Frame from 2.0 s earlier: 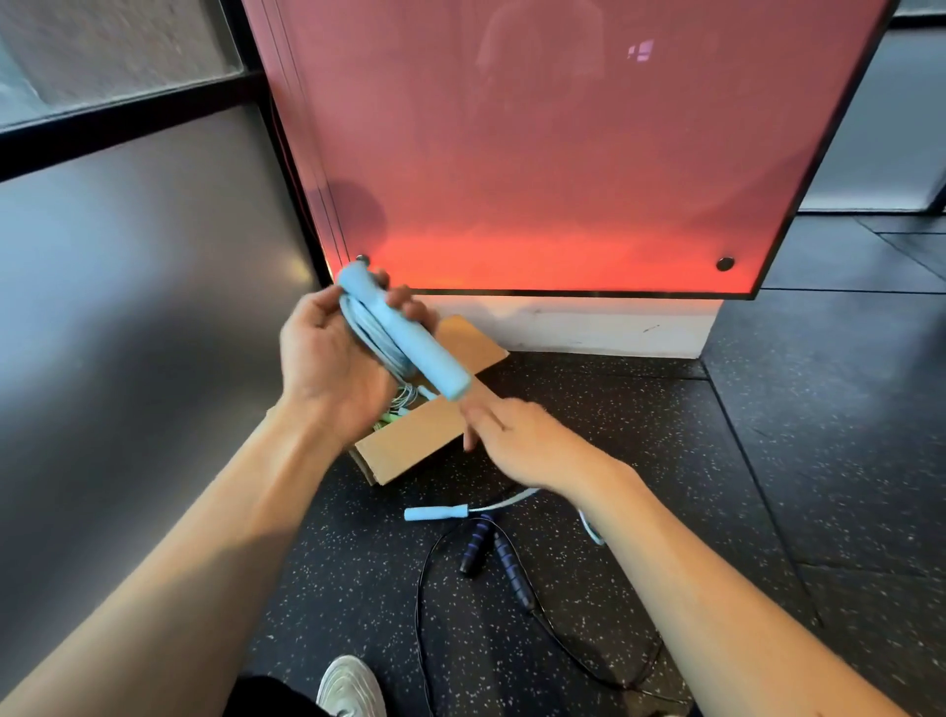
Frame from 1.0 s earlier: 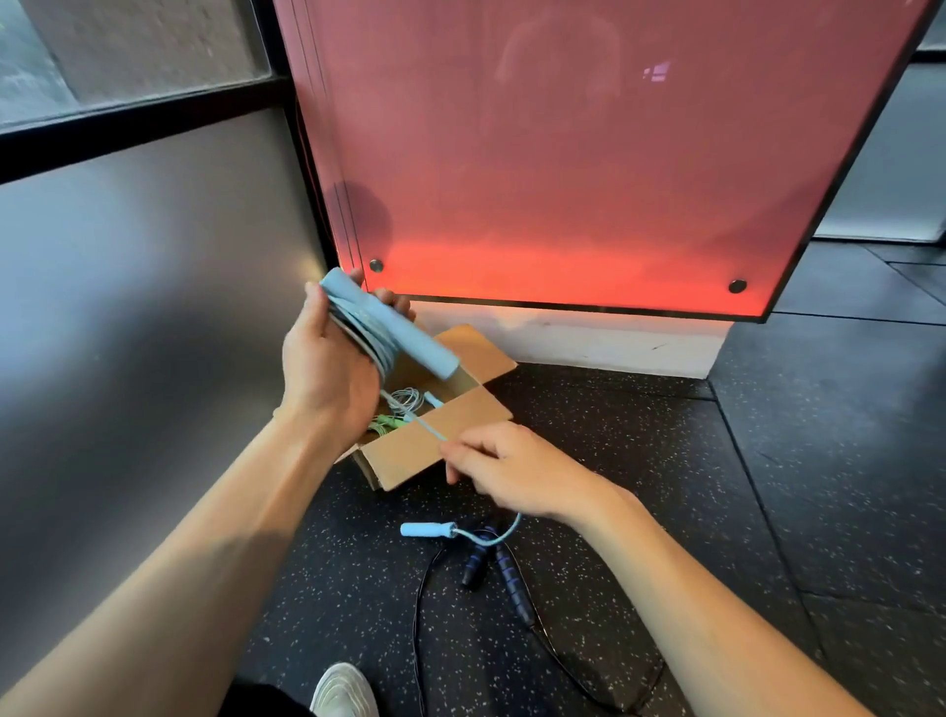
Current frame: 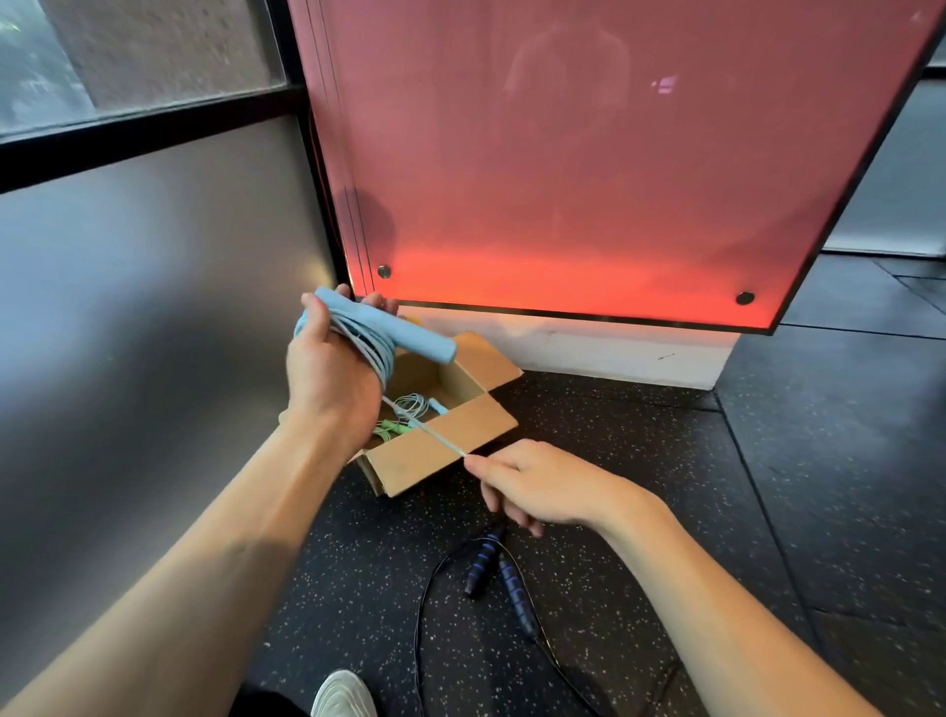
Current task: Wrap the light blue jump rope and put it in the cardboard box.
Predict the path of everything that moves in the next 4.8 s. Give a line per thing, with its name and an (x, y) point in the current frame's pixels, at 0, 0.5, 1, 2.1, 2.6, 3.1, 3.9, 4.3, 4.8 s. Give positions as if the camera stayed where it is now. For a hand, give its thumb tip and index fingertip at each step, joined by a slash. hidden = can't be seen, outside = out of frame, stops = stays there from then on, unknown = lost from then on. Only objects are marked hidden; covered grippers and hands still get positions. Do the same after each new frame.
light blue jump rope with thick handles: (374, 333) (447, 474) (452, 356) (470, 465) (464, 463) (465, 421) (397, 395) (399, 390) (406, 427)
left hand: (330, 293)/(370, 296) (498, 413)/(492, 482) (404, 303)/(444, 311) (466, 347)/(483, 487) (465, 341)/(477, 461) (462, 413)/(486, 384) (392, 402)/(401, 393) (394, 396)/(403, 387) (402, 441)/(401, 435)
right hand: (464, 453)/(490, 505) (520, 399)/(557, 419) (464, 444)/(478, 483) (481, 437)/(461, 400) (453, 491)/(474, 420) (498, 390)/(516, 417) (425, 399)/(434, 413) (415, 386)/(426, 403) (414, 430)/(433, 436)

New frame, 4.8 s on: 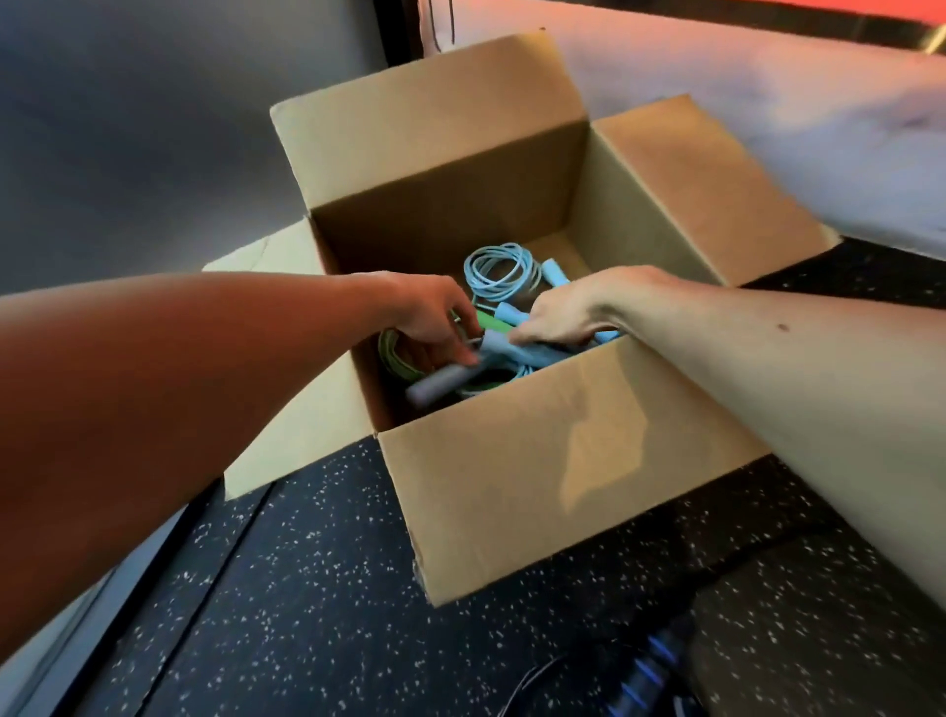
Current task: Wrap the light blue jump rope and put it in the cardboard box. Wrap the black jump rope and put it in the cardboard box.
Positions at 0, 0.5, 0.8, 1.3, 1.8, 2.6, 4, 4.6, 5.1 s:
light blue jump rope with thick handles: (495, 364) (539, 429) stops
black jump rope with blue-striped handles: (650, 677) (650, 677) (650, 677) (660, 688) outside hidden hidden hidden hidden
left hand: (479, 364)/(478, 341) (500, 304)/(486, 292) (594, 567)/(567, 552) outside/(609, 658) outside unknown
right hand: (506, 342)/(546, 357) (580, 300)/(578, 320) (682, 525)/(676, 541) outside outside unknown

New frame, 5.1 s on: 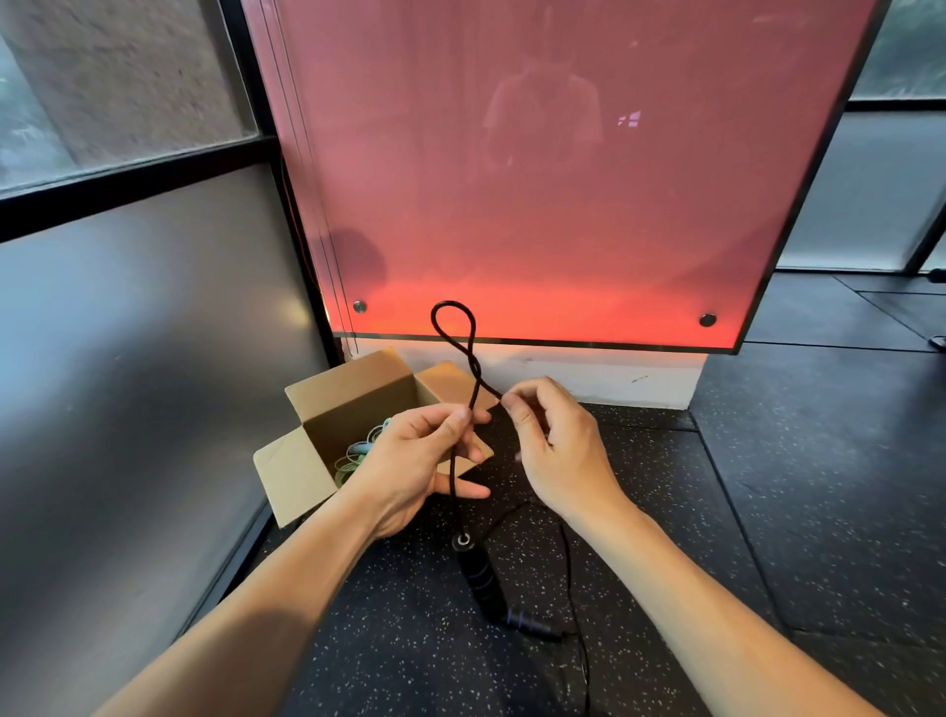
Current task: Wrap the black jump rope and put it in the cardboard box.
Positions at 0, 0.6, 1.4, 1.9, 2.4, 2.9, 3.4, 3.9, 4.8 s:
black jump rope with blue-striped handles: (473, 517) (443, 489) (481, 554) (447, 535) (400, 398) (411, 490) (346, 378) (389, 498) (389, 439)
left hand: (470, 411)/(491, 420) (423, 400)/(430, 400) (461, 396)/(457, 439) (494, 474)/(492, 498) (378, 340)/(403, 311) (435, 417)/(446, 473) (291, 335)/(338, 330) (437, 450)/(425, 511) (408, 381)/(406, 393)
right hand: (512, 399)/(505, 407) (590, 351)/(581, 395) (492, 395)/(488, 424) (656, 322)/(628, 342) (529, 396)/(530, 428) (457, 437)/(488, 447) (422, 490)/(452, 530) (467, 425)/(476, 461) (487, 413)/(483, 440)

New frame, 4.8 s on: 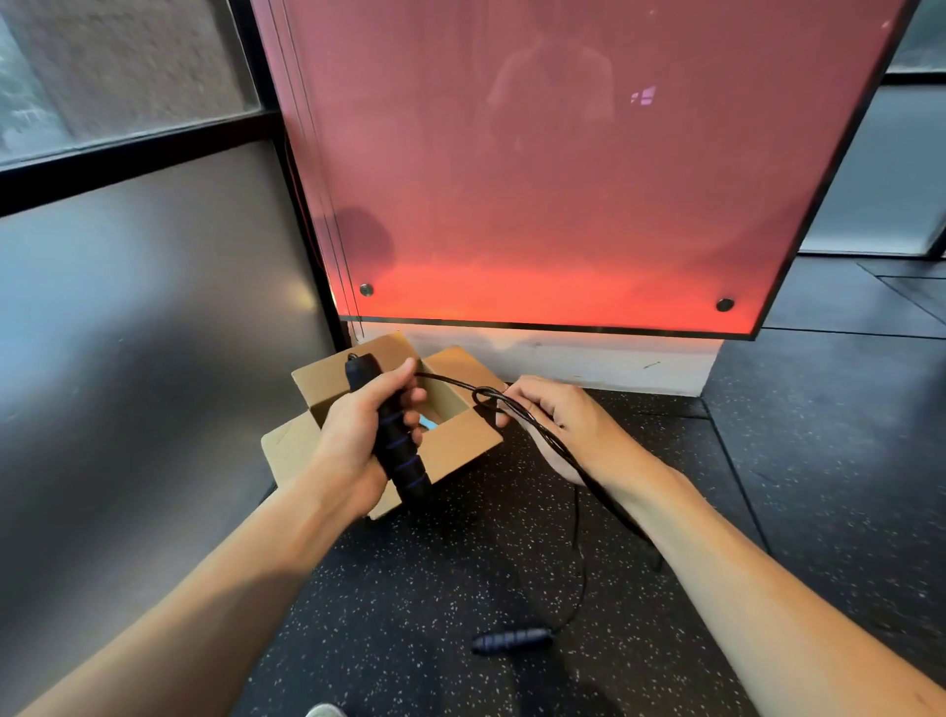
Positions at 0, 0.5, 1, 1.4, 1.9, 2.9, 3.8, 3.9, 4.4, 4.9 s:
black jump rope with blue-striped handles: (399, 426) (331, 413) (327, 423) (414, 467) (447, 509) (400, 495) (360, 414) (348, 401) (269, 385) (415, 484)
left hand: (419, 364)/(417, 377) (343, 359)/(342, 370) (337, 365)/(331, 378) (454, 396)/(432, 414) (445, 370)/(480, 479) (445, 414)/(443, 507) (348, 342)/(385, 322) (323, 336)/(356, 307) (213, 326)/(270, 339) (463, 514)/(441, 505)
right hand: (501, 399)/(498, 427) (571, 327)/(573, 385) (706, 350)/(684, 353) (477, 462)/(475, 443) (498, 386)/(506, 411) (498, 433)/(485, 432) (537, 389)/(551, 423) (540, 409)/(558, 447) (537, 458)/(589, 483) (672, 316)/(654, 333)

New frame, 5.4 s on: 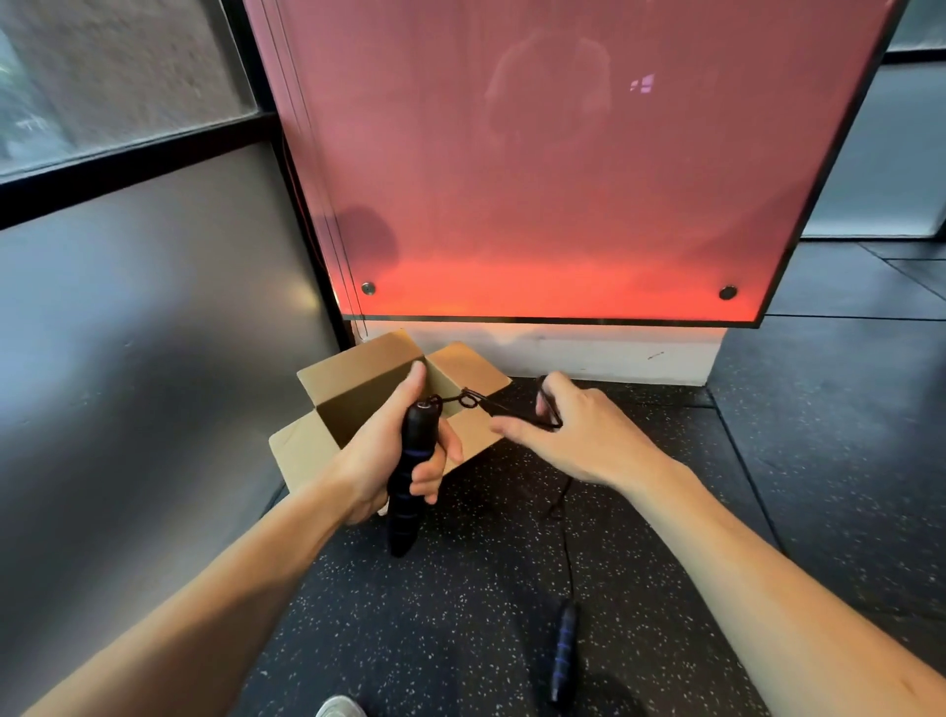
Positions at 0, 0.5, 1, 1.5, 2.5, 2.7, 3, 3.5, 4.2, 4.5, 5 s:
black jump rope with blue-striped handles: (415, 461) (413, 448) (449, 460) (445, 462) (389, 408) (385, 407) (394, 461) (333, 361) (423, 456) (432, 487) (422, 475)
left hand: (426, 367)/(457, 466) (429, 386)/(473, 423) (465, 409)/(488, 456) (461, 413)/(481, 454) (410, 387)/(383, 428) (400, 379)/(403, 417) (413, 364)/(456, 442) (318, 325)/(339, 330) (478, 470)/(439, 483) (505, 462)/(470, 485) (450, 403)/(484, 452)
right hand: (497, 411)/(545, 414) (508, 389)/(505, 373) (500, 416)/(483, 403) (562, 345)/(584, 398) (598, 323)/(603, 358) (618, 316)/(624, 362) (582, 406)/(582, 437) (438, 478)/(459, 515) (497, 413)/(497, 413) (521, 366)/(531, 398) (521, 379)/(521, 395)

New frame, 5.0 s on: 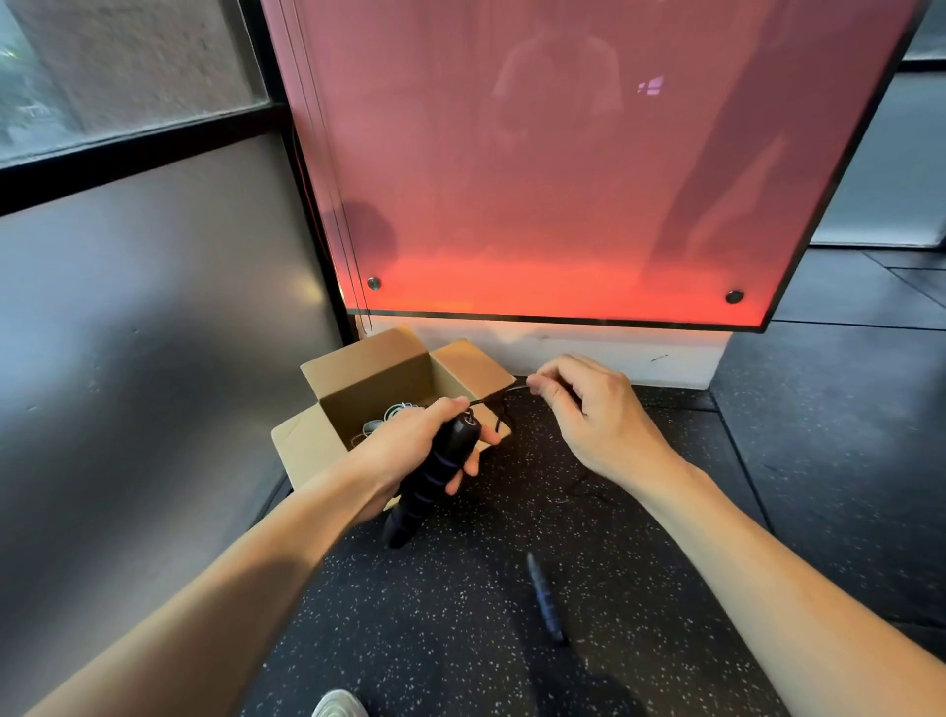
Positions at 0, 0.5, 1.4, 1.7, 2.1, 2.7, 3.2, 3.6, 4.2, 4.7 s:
black jump rope with blue-striped handles: (435, 470) (428, 449) (392, 432) (388, 436) (387, 454) (322, 360) (454, 432) (349, 378) (459, 527) (383, 384)
left hand: (464, 399)/(498, 449) (452, 381)/(485, 429) (406, 366)/(439, 404) (401, 369)/(436, 406) (424, 381)/(439, 450) (345, 333)/(367, 356) (430, 348)/(479, 389) (390, 358)/(393, 371) (517, 550)/(491, 555) (404, 365)/(415, 376)
right hand: (536, 377)/(535, 392) (550, 368)/(552, 383) (580, 355)/(587, 371) (631, 326)/(640, 384) (660, 331)/(650, 363) (471, 478)/(499, 501) (501, 408)/(528, 464) (474, 463)/(470, 455) (523, 379)/(528, 378) (477, 477)/(497, 496)

